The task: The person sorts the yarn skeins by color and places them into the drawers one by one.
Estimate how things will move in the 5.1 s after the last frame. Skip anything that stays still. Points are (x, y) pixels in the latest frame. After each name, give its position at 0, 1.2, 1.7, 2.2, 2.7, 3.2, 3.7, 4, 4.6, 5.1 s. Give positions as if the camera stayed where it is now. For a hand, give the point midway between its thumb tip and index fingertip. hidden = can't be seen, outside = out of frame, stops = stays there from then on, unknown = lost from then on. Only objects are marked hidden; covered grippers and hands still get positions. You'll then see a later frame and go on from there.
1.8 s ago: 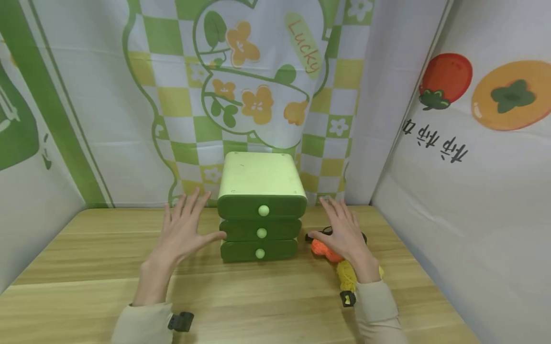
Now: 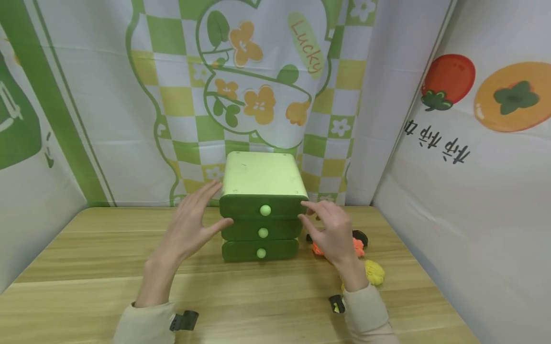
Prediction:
green drawer with round knob: (263, 206) (263, 206) (263, 206) (263, 207) (265, 211) (265, 217) stops
right hand: (293, 210) (261, 215) (258, 214) (258, 211) (260, 216) (261, 223) (261, 227) stops

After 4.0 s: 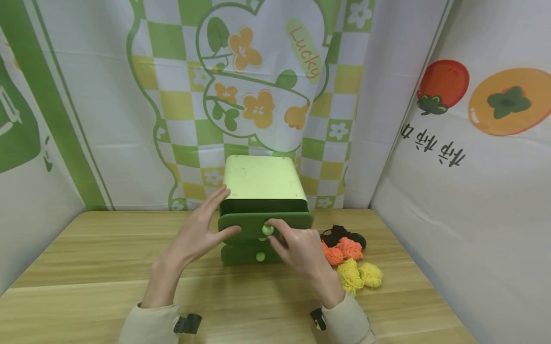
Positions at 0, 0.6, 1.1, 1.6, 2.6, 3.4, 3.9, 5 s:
black yarn skein: (333, 234) (333, 234) (333, 234) (333, 234) (333, 234) (333, 234) (333, 234) (317, 235)
right hand: (261, 229) (260, 229) (263, 229) (276, 221) (308, 200) (304, 210) (309, 219) (318, 239)

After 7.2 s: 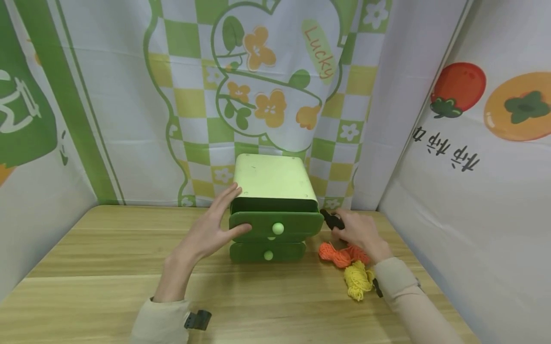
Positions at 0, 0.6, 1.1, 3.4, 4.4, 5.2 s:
black yarn skein: (334, 221) (336, 208) (333, 199) hidden hidden hidden
right hand: (323, 219) (326, 208) (323, 199) (268, 204) (292, 200) (313, 199)

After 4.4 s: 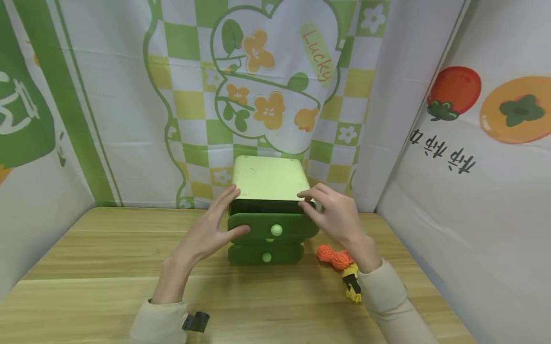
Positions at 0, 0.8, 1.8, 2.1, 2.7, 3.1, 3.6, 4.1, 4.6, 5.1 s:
right hand: (291, 201) (311, 201) (325, 211) (328, 215) (334, 223) (340, 228) (343, 236) (350, 240) (351, 240) (349, 232)

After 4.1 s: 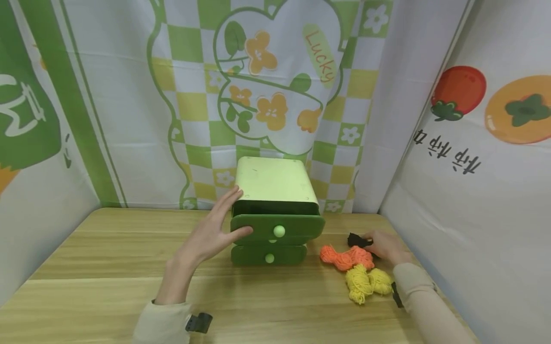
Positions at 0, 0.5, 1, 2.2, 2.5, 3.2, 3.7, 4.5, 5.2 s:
black yarn skein: (361, 242) (362, 242) (361, 236) (355, 219) (350, 213) (335, 200) (316, 197) (294, 203) (289, 205)
right hand: (353, 241) (354, 241) (352, 233) (345, 215) (342, 208) (329, 195) (311, 194) (290, 198) (284, 202)

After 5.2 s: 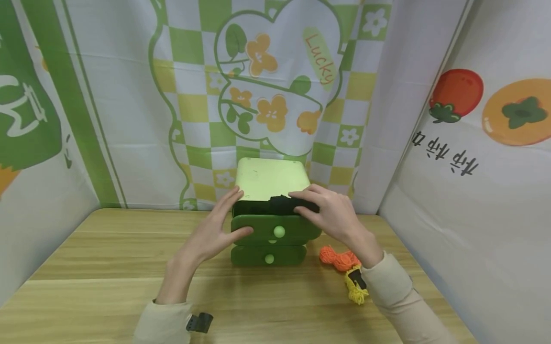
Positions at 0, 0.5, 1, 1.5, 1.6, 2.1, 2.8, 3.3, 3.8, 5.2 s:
right hand: (284, 203) (285, 204) (285, 207) (280, 207) (281, 207) (279, 207) (279, 203) (278, 209) (273, 223) (273, 232)

